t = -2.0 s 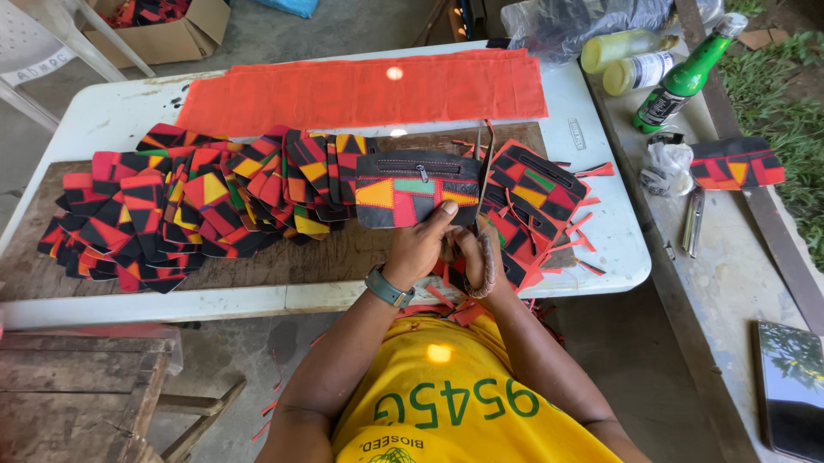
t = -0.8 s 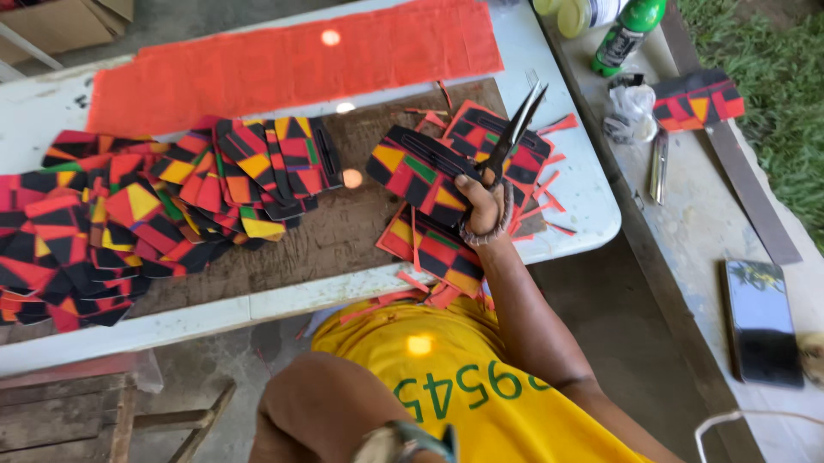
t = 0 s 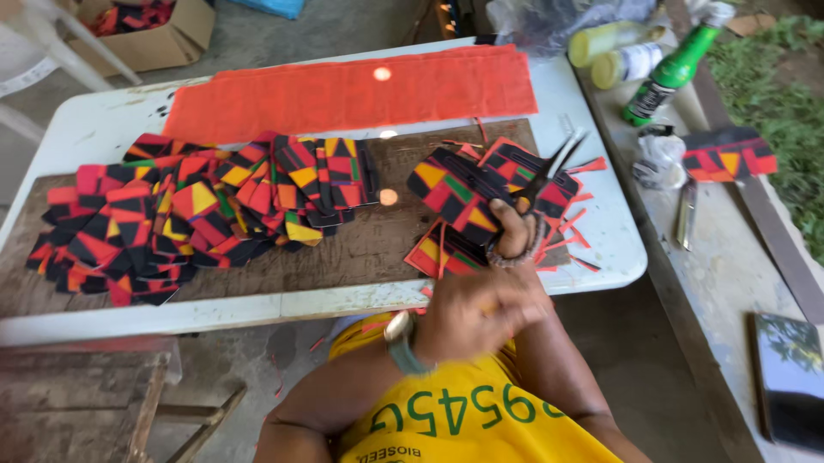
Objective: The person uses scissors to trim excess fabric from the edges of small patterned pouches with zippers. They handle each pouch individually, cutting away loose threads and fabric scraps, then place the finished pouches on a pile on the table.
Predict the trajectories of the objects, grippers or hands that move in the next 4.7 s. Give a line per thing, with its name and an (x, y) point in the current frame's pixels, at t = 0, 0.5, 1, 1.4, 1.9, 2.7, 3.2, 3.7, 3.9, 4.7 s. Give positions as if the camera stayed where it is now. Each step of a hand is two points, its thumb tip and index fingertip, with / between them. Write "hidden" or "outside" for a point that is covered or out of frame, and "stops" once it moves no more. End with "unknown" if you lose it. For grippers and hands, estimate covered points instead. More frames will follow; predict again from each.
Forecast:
large scissors with wrapped handles: (532, 195) (516, 194) (534, 203) (543, 208) (536, 200) (442, 264) (443, 264) (445, 269) (444, 269) (435, 273)
trimmed patchwork zipper pouch: (460, 195) (401, 150) (350, 172) (352, 161) (352, 161) (352, 161) (352, 161) (352, 161) (352, 161) hidden
orange fabric strip of patchwork pouch panels: (496, 212) (496, 212) (496, 212) (495, 218) (484, 219) (437, 150) (425, 159) (422, 171) (422, 178) (414, 173)
left hand: (521, 319)/(522, 317) (406, 162)/(392, 140) (379, 208)/(346, 182) (443, 247)/(435, 234) (434, 217)/(432, 207) (404, 167)/(403, 141) (396, 184)/(398, 157) (398, 190)/(405, 167) (385, 180)/(401, 163) (390, 199)/(393, 168)
right hand: (499, 205)/(495, 185) (487, 203)/(477, 209) (506, 205)/(496, 201) (516, 204)/(508, 197) (508, 208)/(499, 205) (437, 290)/(419, 292) (433, 290)/(417, 288) (434, 290)/(420, 290) (434, 290)/(419, 290) (427, 297)/(411, 294)

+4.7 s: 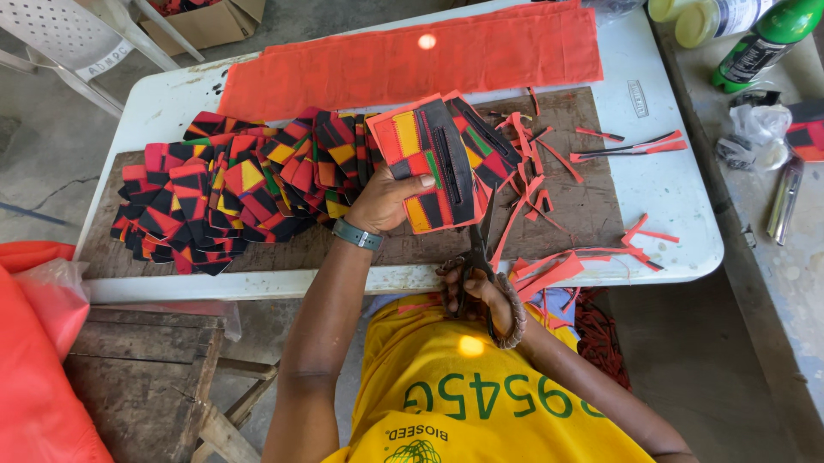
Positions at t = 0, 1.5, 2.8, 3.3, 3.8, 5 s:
large scissors with wrapped handles: (478, 257) (473, 256) (479, 263) (526, 246) (529, 244) (537, 248)
orange fabric strip of patchwork pouch panels: (451, 157) (439, 160) (421, 164) (502, 135) (523, 139) (537, 155)
left hand: (430, 182)/(433, 148) (426, 184)/(429, 151) (418, 183)/(417, 149) (469, 165)/(481, 130) (494, 154)/(499, 114) (446, 252)/(393, 203)
right hand: (468, 282)/(452, 278) (464, 284)/(449, 280) (475, 286)/(453, 288) (509, 266)/(488, 250) (517, 264)/(491, 258) (513, 264)/(499, 272)

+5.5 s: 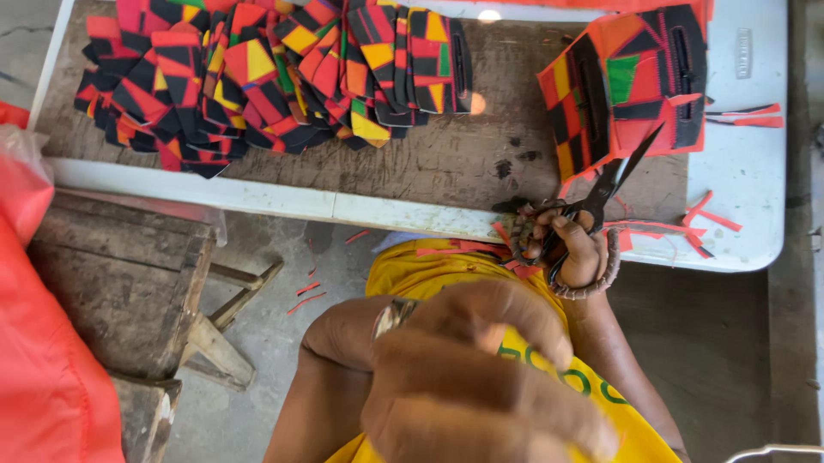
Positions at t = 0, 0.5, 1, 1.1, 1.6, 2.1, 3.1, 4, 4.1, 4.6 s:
large scissors with wrapped handles: (592, 206) (605, 211) (645, 214) (694, 212) (592, 255) (623, 211) (668, 169) stops
trimmed patchwork zipper pouch: (438, 62) (459, 57) (450, 59) (450, 59) (454, 48) (448, 70) (526, 92) stops
orange fabric strip of patchwork pouch panels: (622, 93) (622, 93) (689, 110) (759, 99) (596, 96) stops
patchwork zipper pouch with yellow corners: hidden hidden hidden hidden (428, 41) (460, 23) (460, 11) stops
left hand: (585, 457)/(563, 404) (468, 111)/(464, 70) (601, 171)/(639, 102) (650, 156)/(691, 99) (453, 97)/(469, 75) (464, 44)/outside (512, 83)/(516, 45) (503, 86)/(502, 44) (508, 83)/(504, 42) (510, 84)/(505, 51)
right hand: (564, 224)/(545, 222) (572, 229)/(554, 227) (609, 226)/(590, 217) (640, 227)/(620, 213) (588, 279)/(562, 290) (601, 245)/(581, 253) (637, 187)/(615, 190) stops

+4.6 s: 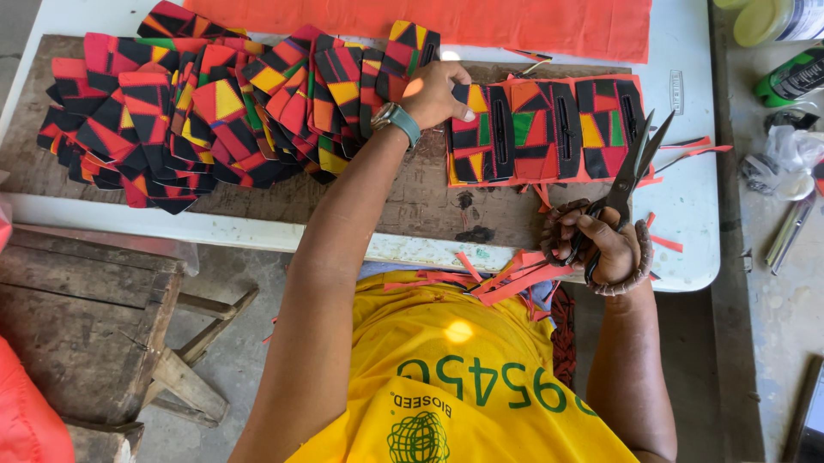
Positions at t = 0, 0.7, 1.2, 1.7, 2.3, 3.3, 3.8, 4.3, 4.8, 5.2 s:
large scissors with wrapped handles: (618, 202) (614, 207) (613, 212) (609, 210) (728, 350) (534, 283) (504, 251) (510, 220) (514, 210) (519, 208)
trimmed patchwork zipper pouch: (482, 132) (495, 135) (533, 147) (532, 150) (506, 135) (474, 124) (474, 124) hidden hidden hidden
orange fabric strip of patchwork pouch panels: (546, 130) (546, 130) (546, 130) (546, 130) (546, 130) (545, 154) (583, 77) (595, 65) (582, 74) (580, 72)
left hand: (470, 117)/(464, 86) (462, 116)/(463, 81) (478, 183)/(475, 129) (470, 147)/(458, 131) (433, 76)/(422, 46) (470, 120)/(453, 98) (512, 86)/(522, 62) (522, 82)/(523, 64) (515, 94)/(508, 80) (508, 94)/(506, 79)
right hand: (588, 220)/(570, 222) (585, 224)/(568, 224) (581, 229)/(563, 230) (579, 230)/(562, 229) (641, 416)/(569, 351) (517, 347)/(471, 331) (494, 279)/(471, 273) (490, 238)/(482, 227) (492, 225)/(487, 217) (495, 223)/(489, 233)

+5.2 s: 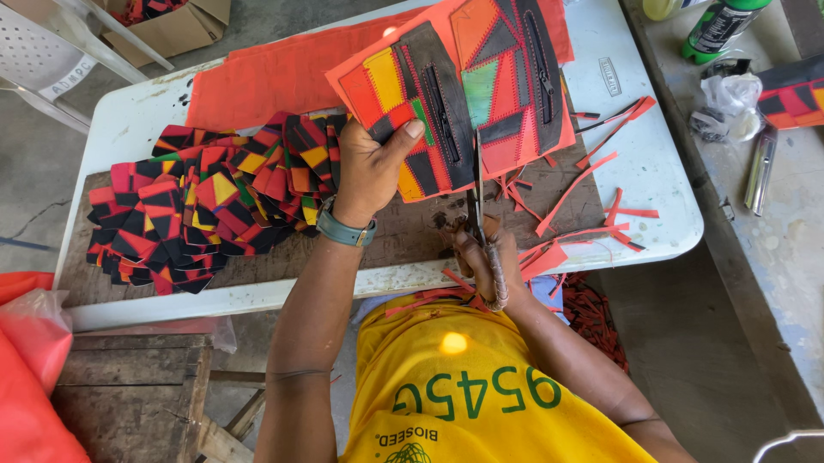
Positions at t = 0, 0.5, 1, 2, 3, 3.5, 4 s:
large scissors with wrapped handles: (478, 216) (474, 215) (469, 223) (474, 220) (477, 202) (471, 210) (466, 203)
orange fabric strip of patchwork pouch panels: (457, 93) (442, 109) (430, 142) (464, 149) (489, 172) (489, 181) (495, 188)
patchwork zipper pouch with orange edges: hidden (411, 126) (403, 151) (421, 167) (422, 187) (416, 185) (412, 199)
left hand: (418, 124)/(418, 113) (420, 134)/(418, 119) (410, 157)/(411, 146) (410, 155)/(405, 118) (416, 169)/(420, 146) (412, 164)/(413, 130) (408, 180)/(414, 154)
right hand: (459, 233)/(459, 245) (454, 234)/(453, 240) (448, 237)/(444, 241) (448, 235)/(444, 248) (454, 225)/(449, 198) (455, 236)/(447, 237) (450, 222)/(449, 190)

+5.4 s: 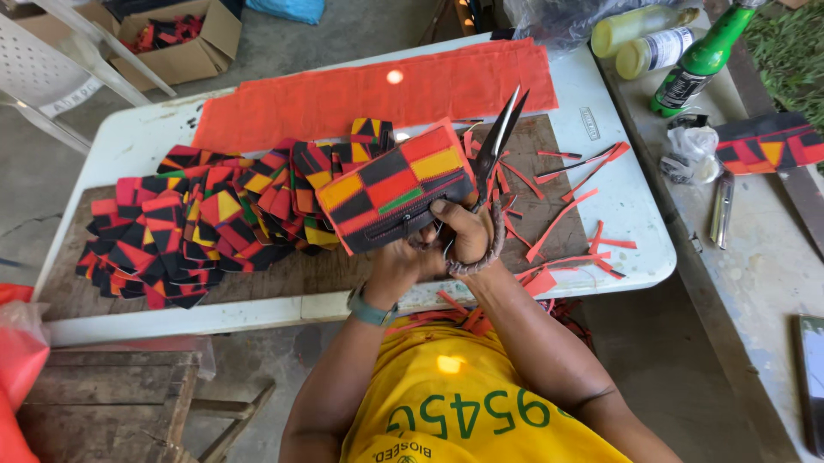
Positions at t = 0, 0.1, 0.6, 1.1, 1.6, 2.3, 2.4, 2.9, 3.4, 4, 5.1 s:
large scissors with wrapped handles: (484, 174) (490, 170) (466, 213) (446, 228) (446, 226) (451, 224) (456, 223) (465, 220) (476, 221) (496, 199) (462, 241)
patchwork zipper pouch with orange edges: (397, 189) (404, 182) (354, 179) (363, 176) (366, 179) (378, 180) (387, 191) (395, 184) (405, 198) (417, 183) (383, 149)
left hand: (432, 237)/(432, 215) (429, 214)/(436, 216) (402, 187)/(392, 166) (413, 180)/(405, 166) (416, 182)/(409, 171) (426, 190)/(418, 175) (429, 197)/(425, 184) (428, 200)/(425, 185) (431, 211)/(431, 198) (437, 235)/(438, 215) (417, 193)/(418, 176)
right hand: (443, 205)/(431, 193) (452, 205)/(440, 194) (449, 245)/(437, 237) (432, 249)/(430, 244) (431, 246)/(431, 244) (435, 243)/(432, 250) (438, 241)/(435, 242) (446, 240)/(443, 248) (456, 235)/(451, 238) (465, 228)/(453, 225) (446, 254)/(446, 257)

